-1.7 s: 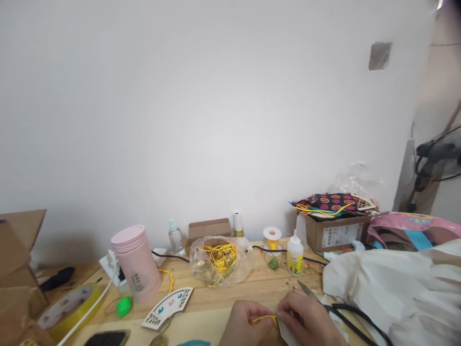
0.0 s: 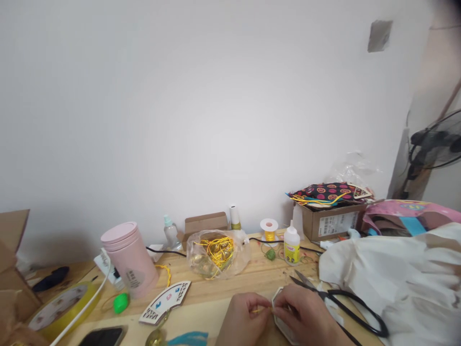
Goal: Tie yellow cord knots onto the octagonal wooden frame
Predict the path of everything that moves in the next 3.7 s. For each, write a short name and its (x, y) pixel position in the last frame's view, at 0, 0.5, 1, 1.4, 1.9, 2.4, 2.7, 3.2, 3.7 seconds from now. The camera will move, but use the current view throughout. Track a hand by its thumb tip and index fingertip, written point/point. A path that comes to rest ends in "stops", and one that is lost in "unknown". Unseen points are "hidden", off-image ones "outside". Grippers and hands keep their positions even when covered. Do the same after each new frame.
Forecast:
octagonal wooden frame: (287, 316) (286, 313) (290, 319) (292, 319) (292, 320) (292, 306) stops
right hand: (277, 307)/(279, 313) (280, 297)/(285, 307) (280, 299)/(279, 310) (280, 298)/(281, 310) (282, 297)/(285, 308) (272, 316)/(265, 305) (278, 327)/(264, 300) (282, 309)/(279, 311) (283, 312)/(274, 311)

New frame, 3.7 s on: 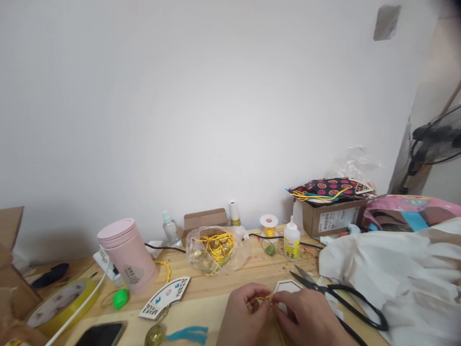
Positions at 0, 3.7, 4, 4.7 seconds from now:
yellow cord: (269, 299) (262, 304) (266, 309) (268, 302)
left hand: (269, 300)/(274, 294) (267, 312)/(270, 297) (259, 313)/(269, 297) (267, 309)/(271, 307)

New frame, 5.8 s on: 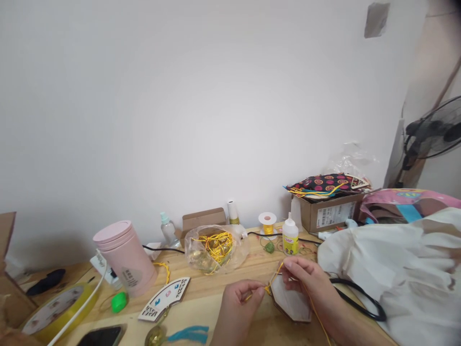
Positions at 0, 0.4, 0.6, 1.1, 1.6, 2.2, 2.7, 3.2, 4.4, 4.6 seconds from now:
yellow cord: (269, 287) (267, 292) (268, 293) (269, 296) (267, 295) (262, 296) (267, 299) (267, 300) (270, 296) (272, 299)
octagonal wooden frame: (291, 295) (289, 299) stops
left hand: (265, 289)/(269, 290) (266, 286)/(270, 292) (265, 287)/(269, 293) (267, 293)/(271, 296) (265, 292)/(268, 299) (267, 298)/(270, 296) (266, 297)/(268, 298) (267, 296)/(271, 302) (269, 296)/(269, 301) (273, 301)/(271, 303)
right hand: (285, 261)/(281, 271) (278, 272)/(274, 259) (273, 302)/(265, 287) (275, 292)/(270, 301) (277, 287)/(276, 299) (277, 289)/(279, 304) (278, 289)/(275, 299) (276, 288)/(273, 298) (276, 285)/(272, 293) (276, 288)/(274, 294)

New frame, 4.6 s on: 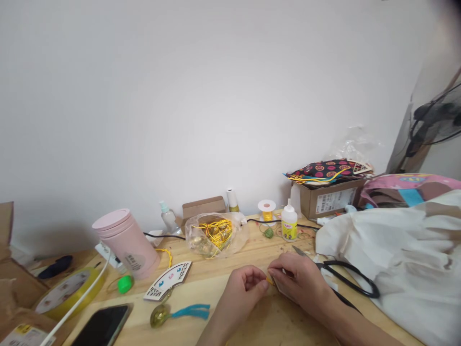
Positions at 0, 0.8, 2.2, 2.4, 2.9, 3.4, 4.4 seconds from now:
octagonal wooden frame: (284, 282) (283, 283) (284, 263) stops
left hand: (270, 281)/(268, 283) (265, 279)/(268, 279) (268, 276)/(270, 280) (269, 279)/(272, 278) (269, 272)/(273, 280) (266, 273)/(265, 274) (263, 272)/(258, 273)
right hand: (273, 270)/(271, 276) (273, 269)/(272, 277) (269, 283)/(259, 283) (273, 283)/(263, 283) (274, 276)/(271, 280) (276, 275)/(271, 282) (275, 276)/(270, 278)

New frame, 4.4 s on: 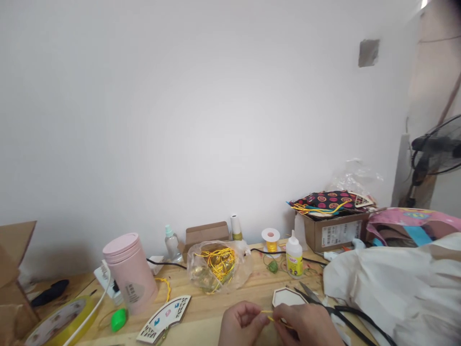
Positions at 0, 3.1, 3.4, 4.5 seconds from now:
octagonal wooden frame: (290, 303) (286, 310) (290, 319) (297, 328)
right hand: (282, 319)/(277, 322) (280, 321)/(275, 324) (280, 310)/(282, 328) (293, 289)/(304, 314)

